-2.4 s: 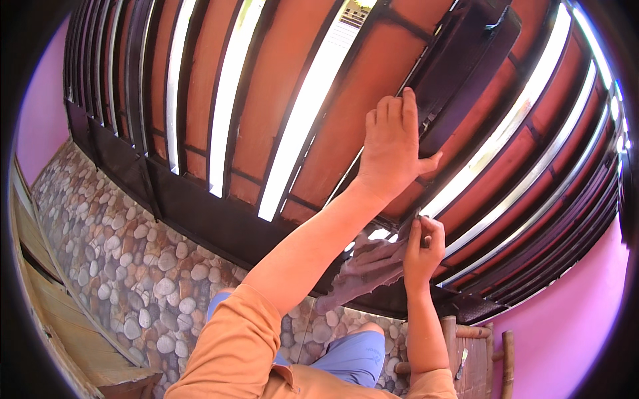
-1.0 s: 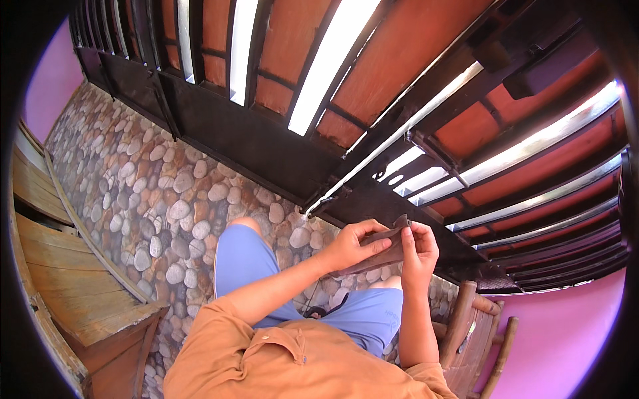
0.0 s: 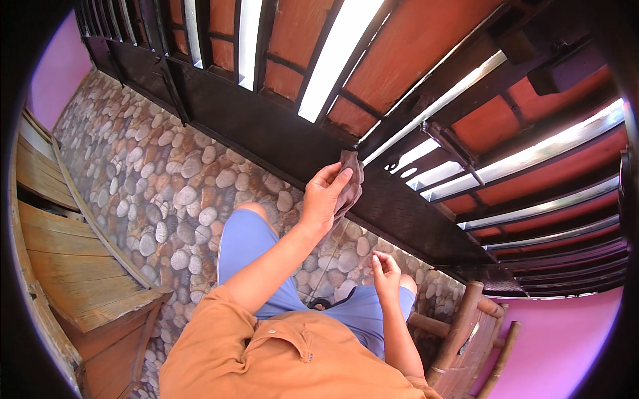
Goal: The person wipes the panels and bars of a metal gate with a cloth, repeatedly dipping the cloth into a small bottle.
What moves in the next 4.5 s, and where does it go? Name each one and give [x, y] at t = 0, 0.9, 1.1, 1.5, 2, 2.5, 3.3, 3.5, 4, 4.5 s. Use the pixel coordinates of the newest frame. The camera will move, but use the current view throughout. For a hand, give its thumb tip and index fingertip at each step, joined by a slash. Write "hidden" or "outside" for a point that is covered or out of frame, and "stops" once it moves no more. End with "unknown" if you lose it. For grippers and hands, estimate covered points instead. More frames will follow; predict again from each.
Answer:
grey-mauve cloth: [347, 186] [333, 170] [332, 166] [313, 172] [316, 173] [318, 173] [313, 169] stops
left hand: [347, 171]/[348, 165] [342, 131]/[343, 125] [337, 128]/[334, 123] [360, 142]/[341, 124] [382, 153]/[350, 131] [379, 145]/[343, 126] [371, 140]/[329, 125] [386, 156]/[348, 131] [379, 147]/[337, 124] [379, 148]/[338, 123]
right hand: [374, 257]/[372, 253] [353, 266]/[353, 266] [354, 266]/[354, 266] [352, 265]/[352, 266] [351, 266]/[351, 267] [351, 266]/[351, 267] [350, 265]/[349, 266] stops

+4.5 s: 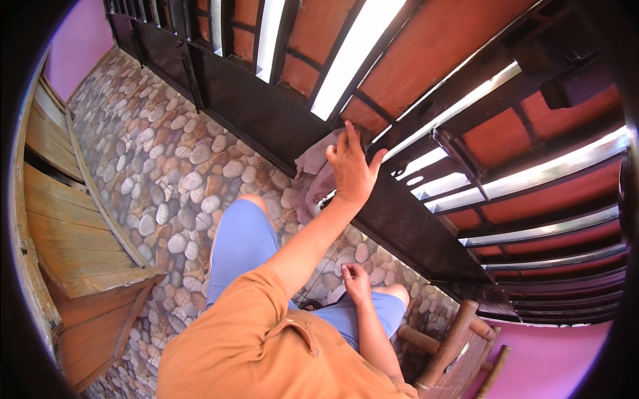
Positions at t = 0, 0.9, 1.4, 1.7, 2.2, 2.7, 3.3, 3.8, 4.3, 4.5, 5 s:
grey-mauve cloth: [318, 172] [319, 174] [317, 176] [314, 175] [315, 174] [313, 174] [315, 173] [313, 174] [319, 173] [322, 172] [329, 159]
left hand: [388, 153]/[349, 123] [391, 155]/[359, 127] [393, 158]/[357, 133] [397, 151]/[342, 123] [389, 150]/[343, 125] [384, 142]/[337, 120] [389, 146]/[347, 124] [382, 139]/[340, 121] [396, 155]/[364, 130] [394, 146]/[359, 127] [405, 150]/[369, 120]

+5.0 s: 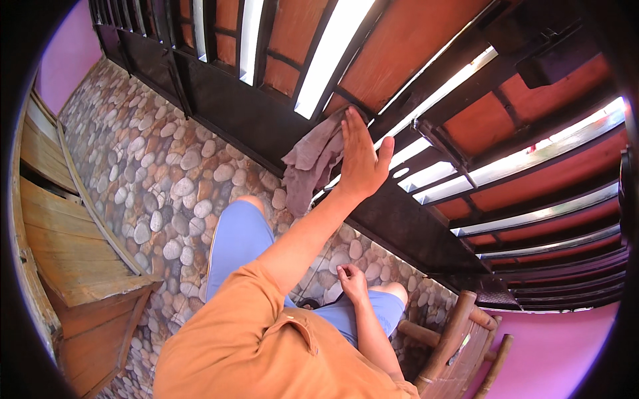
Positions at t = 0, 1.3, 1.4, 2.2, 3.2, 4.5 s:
grey-mauve cloth: [313, 158] [312, 159] [310, 156] [295, 159] [308, 186] [247, 142]
left hand: [388, 144]/[352, 117] [370, 140]/[346, 117] [371, 140]/[349, 117] [336, 133]/[333, 128] [296, 173]/[302, 173] [257, 101]/[257, 97]

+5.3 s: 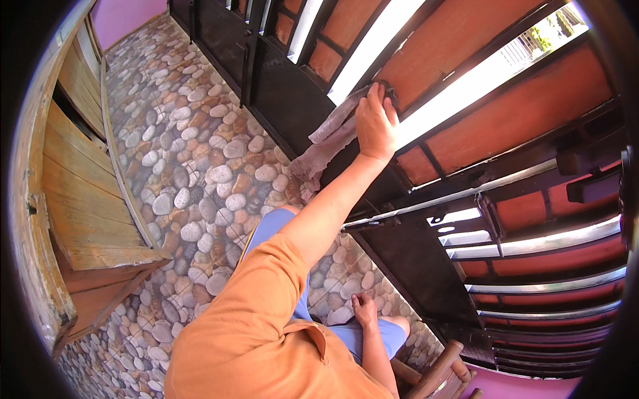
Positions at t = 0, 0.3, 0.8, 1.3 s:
left hand: [387, 100]/[378, 83] [396, 101]/[375, 86] [400, 93]/[379, 83] [400, 90]/[377, 81]

